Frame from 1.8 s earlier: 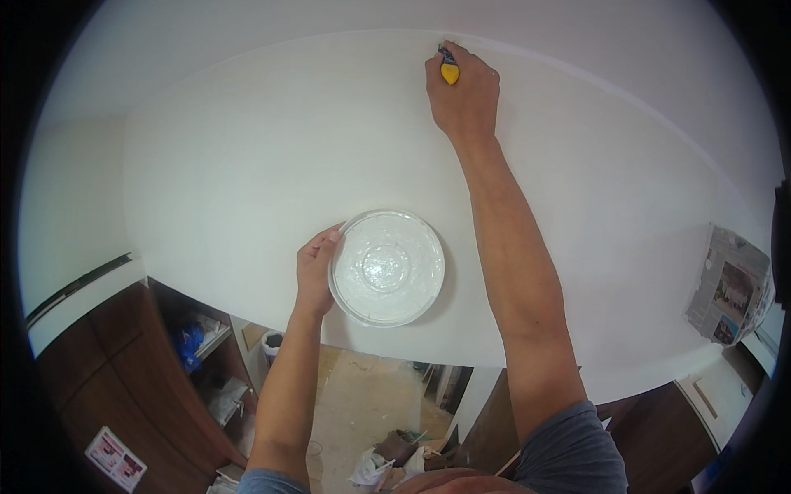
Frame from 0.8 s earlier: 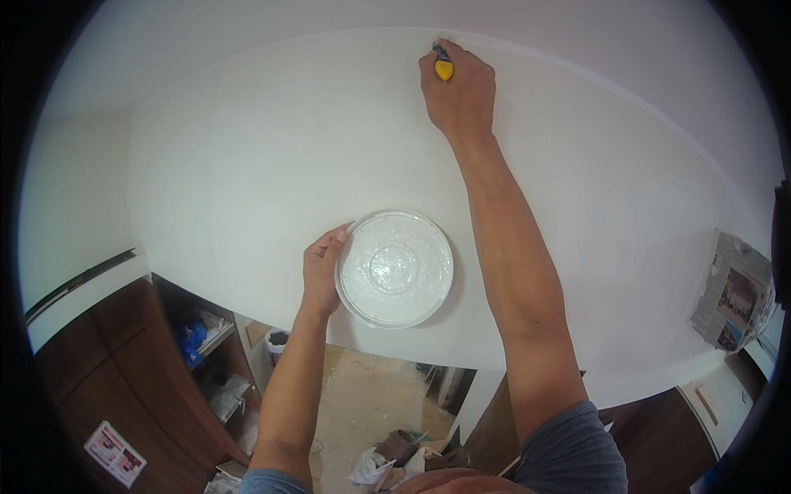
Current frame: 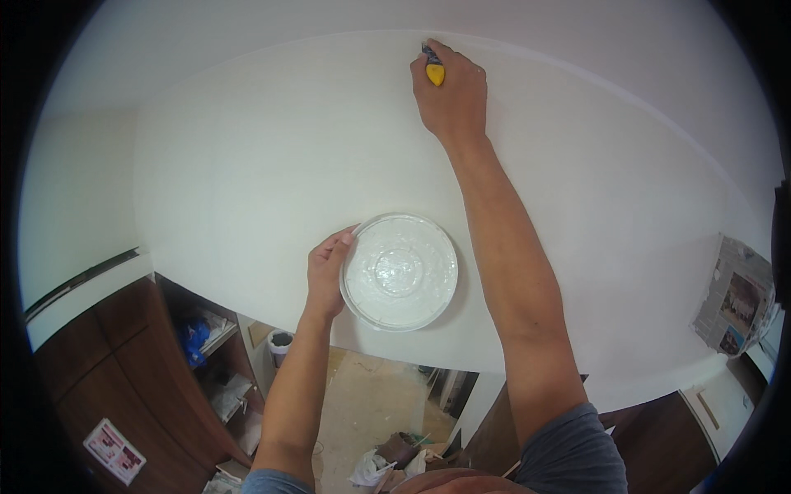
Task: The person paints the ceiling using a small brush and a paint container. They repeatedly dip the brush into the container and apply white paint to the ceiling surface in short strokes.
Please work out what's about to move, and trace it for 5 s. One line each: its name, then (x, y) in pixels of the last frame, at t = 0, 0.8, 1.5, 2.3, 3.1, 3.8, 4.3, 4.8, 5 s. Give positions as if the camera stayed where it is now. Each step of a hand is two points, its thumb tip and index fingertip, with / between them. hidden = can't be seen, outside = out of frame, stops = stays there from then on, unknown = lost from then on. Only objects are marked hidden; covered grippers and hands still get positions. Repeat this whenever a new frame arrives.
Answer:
blue and yellow paintbrush: (433, 61) (490, 84) (401, 77) (580, 312) (560, 311) (560, 113) (536, 95) (539, 88) (542, 84)
round clear plastic container of white paint: (399, 272) (398, 272) (398, 270) (514, 267) (519, 269) (407, 247) (407, 249) stops
left hand: (347, 234)/(361, 229) (347, 233)/(362, 229) (345, 232)/(360, 228) (472, 219)/(477, 210) (480, 230)/(483, 221) (357, 208)/(370, 203) (357, 213)/(370, 209) stops
right hand: (419, 59)/(430, 51) (479, 75)/(489, 63) (389, 79)/(393, 63) (564, 307)/(571, 281) (549, 307)/(556, 284) (549, 101)/(554, 83) (526, 85)/(536, 70) (529, 78)/(537, 69) (531, 76)/(538, 69)

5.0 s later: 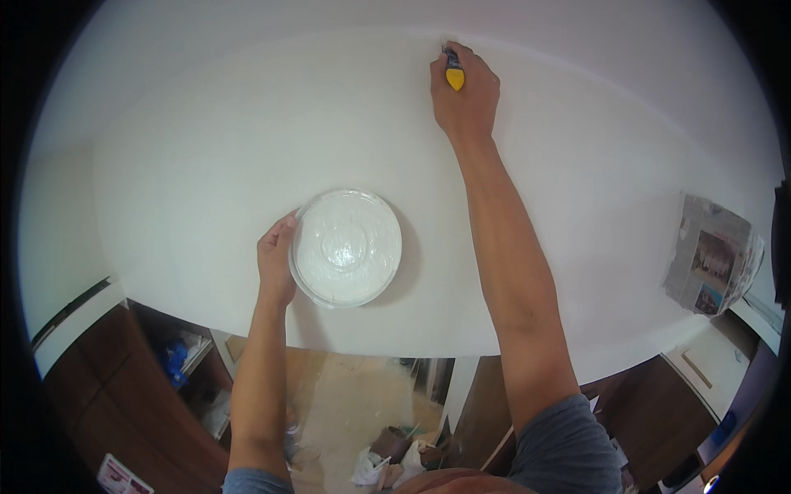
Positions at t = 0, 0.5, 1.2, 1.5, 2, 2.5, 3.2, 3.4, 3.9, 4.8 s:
blue and yellow paintbrush: (452, 63) (447, 63) (445, 61) (443, 61) (440, 61) (435, 60) (431, 59) (429, 58) (424, 58) (415, 58)
right hand: (439, 57)/(449, 48) (436, 57)/(444, 48) (432, 55)/(440, 47) (430, 55)/(438, 47) (426, 55)/(435, 47) (422, 54)/(431, 47) (418, 54)/(425, 47) (416, 54)/(423, 46) (411, 54)/(419, 46) (402, 53)/(409, 45)

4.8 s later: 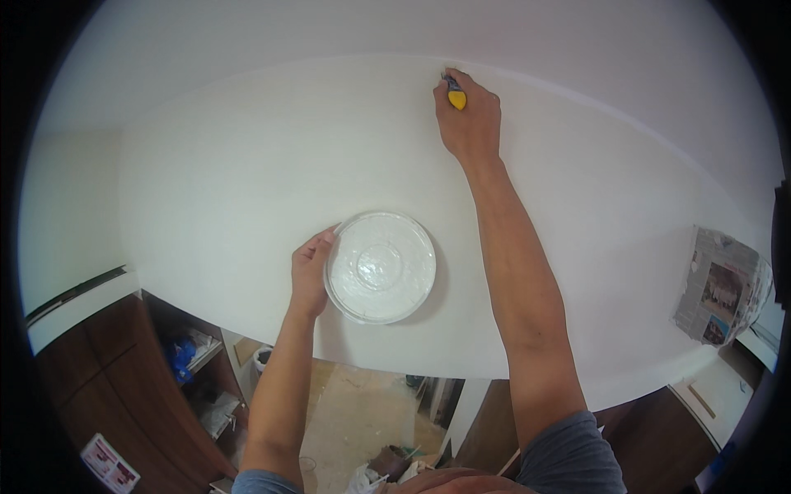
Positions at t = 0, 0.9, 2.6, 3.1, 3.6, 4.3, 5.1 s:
blue and yellow paintbrush: (454, 88) (442, 86) (462, 101) (501, 107) (437, 103) (579, 304) (553, 342)
round clear plastic container of white paint: (379, 267) (378, 267) (376, 270) (375, 270) (375, 270) (425, 280) (511, 315)
right hand: (442, 83)/(448, 74) (432, 82)/(438, 73) (448, 93)/(452, 80) (486, 97)/(490, 88) (425, 99)/(427, 87) (578, 290)/(577, 274) (543, 337)/(549, 321)

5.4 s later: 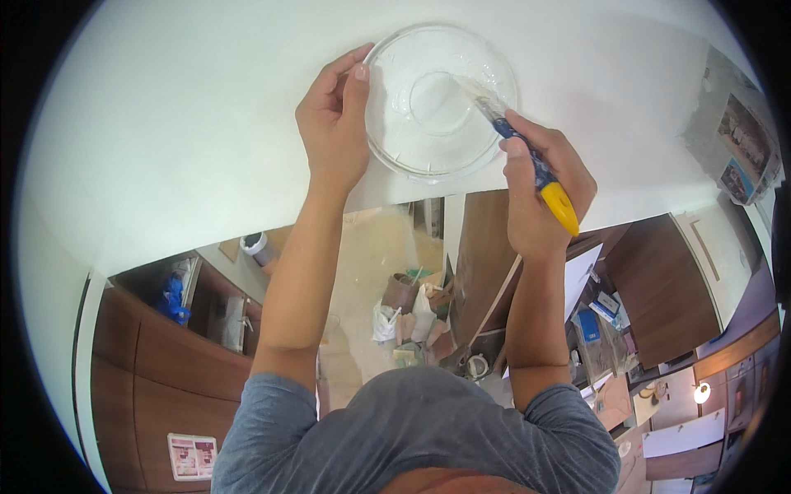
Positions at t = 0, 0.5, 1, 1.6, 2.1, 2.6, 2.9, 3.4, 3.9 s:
blue and yellow paintbrush: (522, 153) (490, 146) (497, 160) outside hidden hidden hidden hidden hidden
round clear plastic container of white paint: (440, 101) (440, 100) (440, 101) (337, 93) (305, 110) (307, 109) stops
left hand: (362, 64)/(367, 50) (362, 71)/(366, 54) (365, 78)/(368, 60) (252, 64)/(273, 53) (231, 77)/(253, 68) (233, 79)/(253, 70) (234, 79)/(256, 69) (239, 80)/(260, 70) (241, 79)/(261, 68)
right hand: (506, 141)/(511, 116) (481, 149)/(486, 113) (488, 160)/(493, 124) outside unknown

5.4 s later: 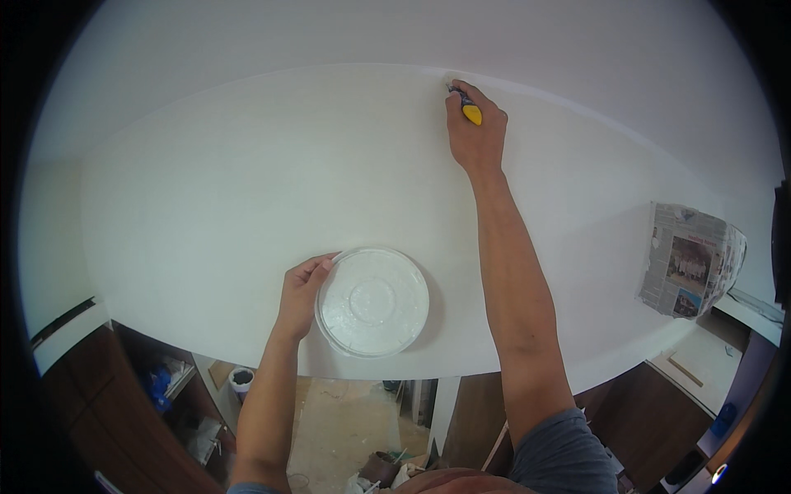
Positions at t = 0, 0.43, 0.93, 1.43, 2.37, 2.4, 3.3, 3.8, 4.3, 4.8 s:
blue and yellow paintbrush: (465, 100) (462, 100) (457, 99) (453, 98) (439, 95) (438, 95) (424, 97) (474, 123) (450, 115) (449, 106)
right hand: (452, 95)/(455, 87) (449, 95)/(451, 87) (445, 95)/(447, 86) (440, 94)/(442, 84) (425, 92)/(428, 84) (425, 92)/(427, 83) (411, 94)/(413, 79) (461, 118)/(460, 106) (439, 112)/(449, 98) (439, 103)/(446, 95)

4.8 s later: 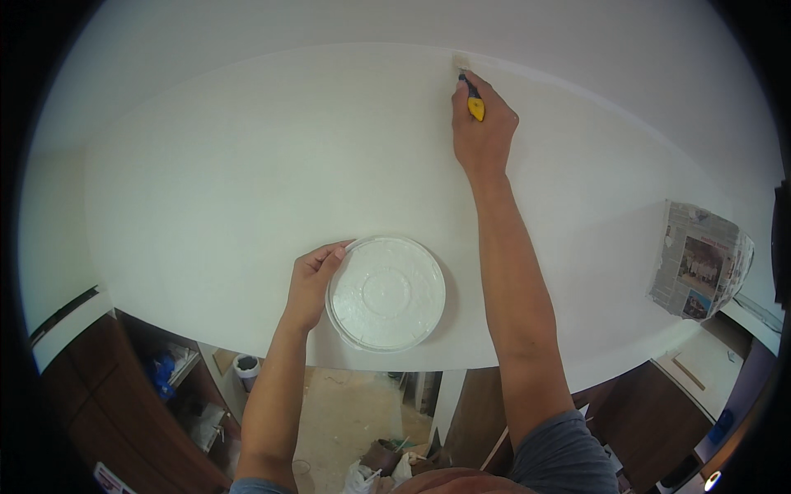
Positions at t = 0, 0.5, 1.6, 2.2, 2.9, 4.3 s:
blue and yellow paintbrush: (471, 90) (476, 86) (465, 83) (459, 81) (448, 81) (523, 106)
right hand: (460, 86)/(467, 79) (462, 81)/(466, 77) (452, 79)/(456, 73) (444, 77)/(449, 71) (433, 76)/(437, 71) (510, 100)/(513, 93)

